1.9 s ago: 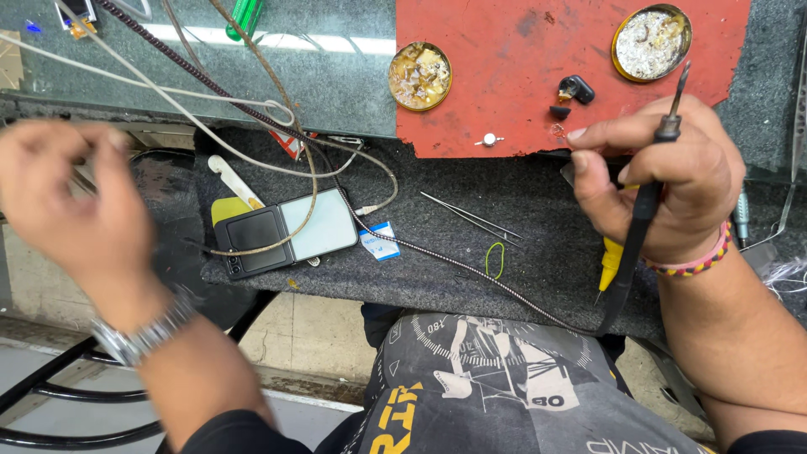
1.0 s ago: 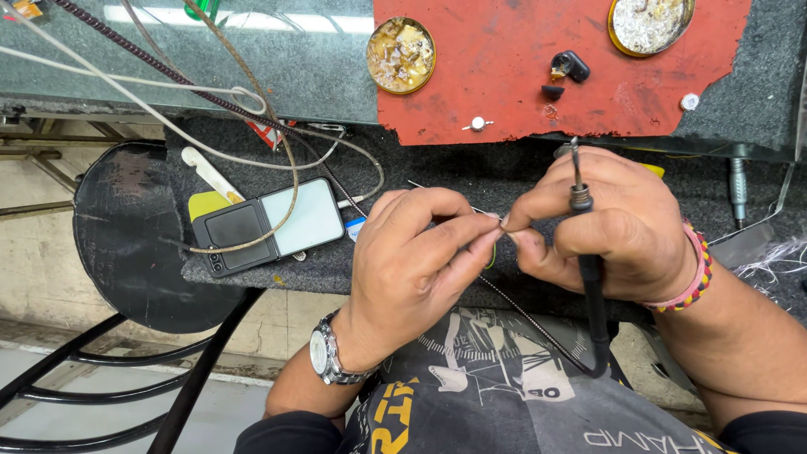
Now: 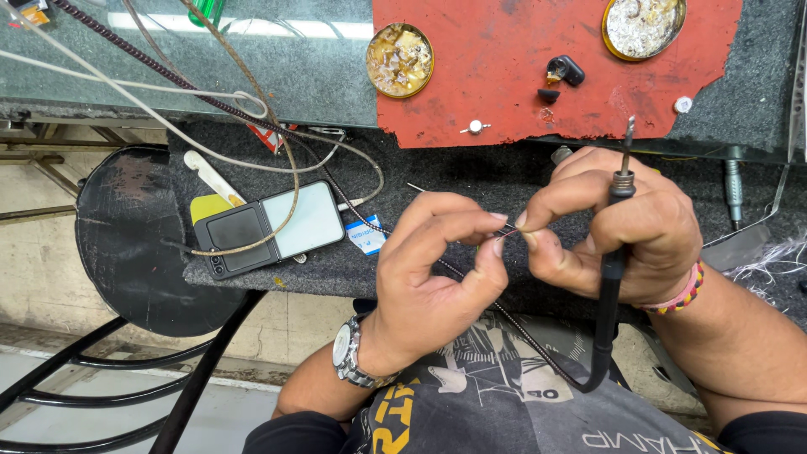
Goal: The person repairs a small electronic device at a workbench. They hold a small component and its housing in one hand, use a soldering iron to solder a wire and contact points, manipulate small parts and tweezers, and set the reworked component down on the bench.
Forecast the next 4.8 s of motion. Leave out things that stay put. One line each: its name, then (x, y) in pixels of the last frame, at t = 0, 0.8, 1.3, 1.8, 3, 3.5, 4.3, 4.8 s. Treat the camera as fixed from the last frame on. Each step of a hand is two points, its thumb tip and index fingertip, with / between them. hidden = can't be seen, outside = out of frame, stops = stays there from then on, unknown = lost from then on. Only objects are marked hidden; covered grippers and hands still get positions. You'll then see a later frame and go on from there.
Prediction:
black soldering iron: (613, 265) (604, 271) (601, 274) (597, 237) (628, 181) (626, 183) (623, 182) (633, 181)
short thin wire: (508, 231) (508, 248) (512, 233) (510, 210) (495, 146) (494, 147) (489, 152) (483, 162)
left hand: (497, 246)/(494, 224) (502, 259)/(494, 243) (509, 242)/(498, 227) (498, 220)/(489, 210) (490, 157)/(480, 151) (490, 155)/(481, 149) (480, 165)/(474, 154) (474, 178)/(469, 165)
right hand: (525, 233)/(597, 226) (523, 257)/(591, 246) (515, 240)/(586, 243) (523, 210)/(584, 207) (549, 177)/(559, 159) (549, 180)/(555, 162) (551, 172)/(568, 162) (559, 169)/(582, 162)

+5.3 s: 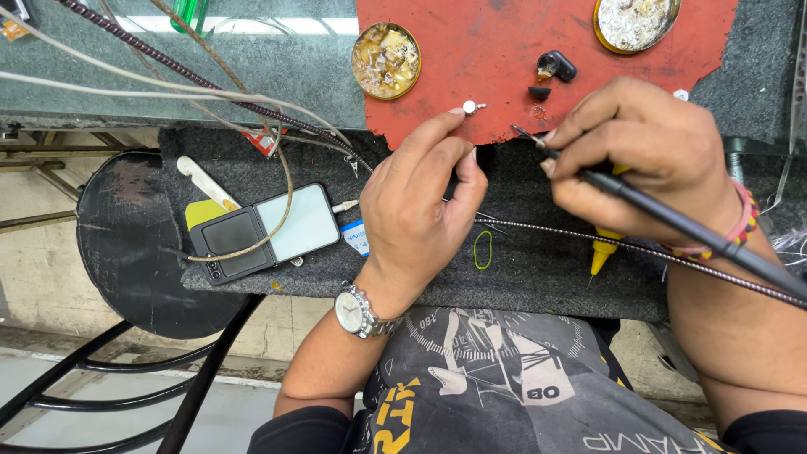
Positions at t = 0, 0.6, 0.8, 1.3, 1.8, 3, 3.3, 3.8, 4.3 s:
black soldering iron: (620, 189) (642, 166) (640, 164) (636, 159) (629, 168) (668, 154) (675, 152) (662, 155) (662, 156)
left hand: (466, 155)/(462, 145) (484, 148)/(477, 137) (476, 154)/(469, 146) (477, 177)/(466, 170) (463, 156)/(455, 149) (493, 156)/(483, 141) (521, 148)/(508, 132) (504, 148)/(504, 124) (502, 152)/(503, 125)
right hand: (552, 174)/(561, 166) (557, 141)/(589, 133) (556, 139)/(590, 131) (553, 135)/(586, 126) (548, 151)/(574, 137) (599, 155)/(615, 141) (599, 149)/(618, 138) (594, 160)/(603, 143) (593, 160)/(602, 144)

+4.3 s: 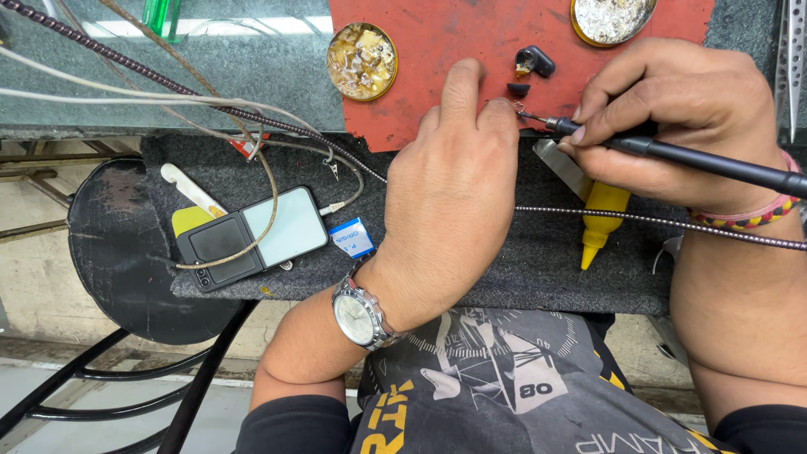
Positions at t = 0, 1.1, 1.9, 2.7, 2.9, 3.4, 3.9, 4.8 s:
black soldering iron: (649, 148) (629, 172) (592, 177) (595, 171) (595, 172) (596, 171) (596, 168) (529, 185)
left hand: (489, 149)/(489, 121) (443, 163)/(433, 141) (447, 156)/(445, 129) (447, 152)/(441, 126) stops
right hand: (581, 154)/(589, 138) (561, 170)/(577, 156) (528, 176)/(531, 161) (524, 168)/(533, 151) (524, 170)/(532, 153) (522, 171)/(535, 152) (522, 164)/(538, 145) (499, 149)/(474, 142)

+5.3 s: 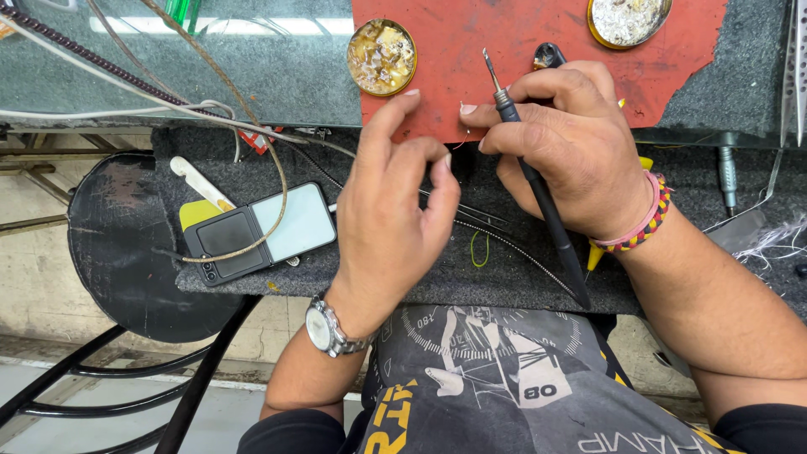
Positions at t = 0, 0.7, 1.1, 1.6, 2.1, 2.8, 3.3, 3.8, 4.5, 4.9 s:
black soldering iron: (535, 182) (578, 166) (586, 157) (606, 168) (567, 191) (552, 198) (559, 199) (598, 174) (573, 193) (584, 201)
short thin wire: (463, 141) hidden hidden hidden hidden hidden hidden hidden (490, 167) (502, 181)
left hand: (443, 164)/(438, 146) (461, 155)/(473, 121) (462, 133)/(447, 124) (453, 153)/(462, 111) (460, 157)/(463, 114) (471, 163)/(463, 116) (466, 160)/(459, 115) (453, 155)/(444, 116) (473, 189)/(473, 162) (492, 200)/(488, 178)
right hand: (509, 148)/(491, 141) (540, 124)/(543, 127) (548, 112)/(547, 117) (549, 158)/(560, 114) (518, 165)/(538, 156) (506, 173)/(523, 165) (513, 175)/(529, 168) (534, 150)/(545, 129) (503, 170)/(538, 164) (505, 179)/(551, 179)

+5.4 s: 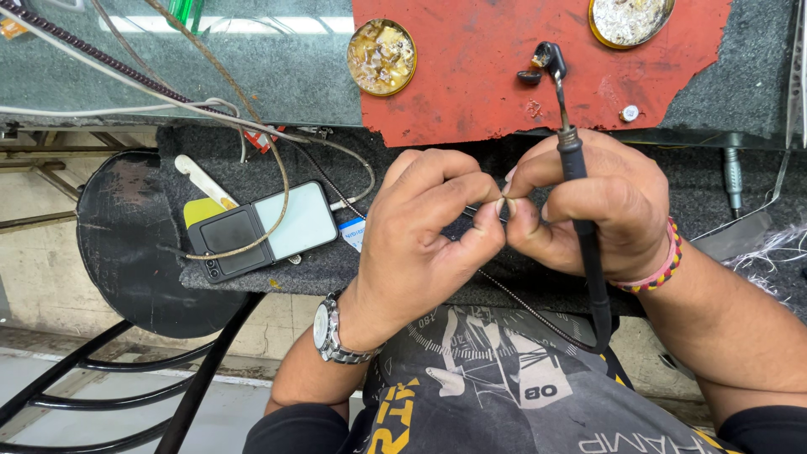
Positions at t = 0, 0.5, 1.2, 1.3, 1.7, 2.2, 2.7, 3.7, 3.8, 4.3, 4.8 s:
black soldering iron: (583, 217) (669, 183) (591, 176) (583, 177) (574, 182) (571, 186) (569, 187) (578, 188) (578, 187) (641, 167) (746, 84)
short thin wire: (503, 197) (496, 210) (471, 144) (468, 143) hidden hidden hidden (506, 178) (507, 179) (506, 187) (513, 159)
left hand: (497, 213)/(492, 195) (484, 225)/(483, 208) (464, 159)/(457, 147) (462, 157)/(454, 146) (462, 156)/(450, 141) (459, 153)/(448, 143) (458, 152)/(446, 143) (501, 198)/(496, 177) (502, 202)/(498, 177) (495, 207)/(492, 187) (504, 178)/(499, 164)
right hand: (502, 194)/(556, 197) (567, 158)/(625, 167) (546, 167)/(537, 139) (535, 168)/(538, 146) (527, 179)/(528, 161) (526, 187)/(517, 167) (524, 190)/(517, 168) (508, 183)/(542, 169) (510, 186)/(547, 172) (567, 153)/(607, 138) (652, 85)/(703, 64)

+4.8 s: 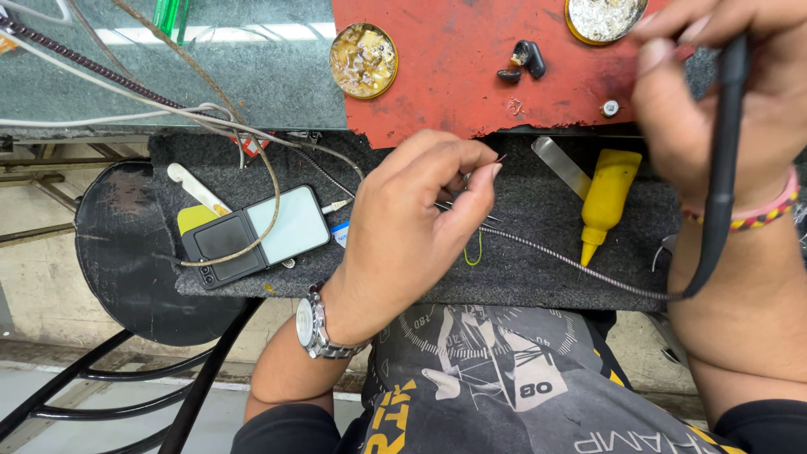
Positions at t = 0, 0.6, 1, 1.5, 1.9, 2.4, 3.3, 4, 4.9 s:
black soldering iron: (731, 76) (715, 55) (709, 57) (705, 60) (703, 62) (703, 64) (650, 134) (641, 138) (641, 137)
left hand: (493, 177)/(488, 162) (339, 100)/(332, 102) (327, 91)/(315, 93) (322, 106)/(321, 100) (326, 100)/(321, 97) (337, 107)/(337, 97) (472, 134)/(475, 115) (495, 124)/(488, 125) (493, 120)/(486, 122)
right hand: (639, 80)/(688, 57) (655, 62)/(692, 42) (654, 62)/(687, 43) (653, 62)/(680, 47) (650, 63)/(674, 48) (653, 64)/(672, 51) (592, 136)/(615, 121) (585, 146)/(601, 128) (587, 146)/(600, 128)

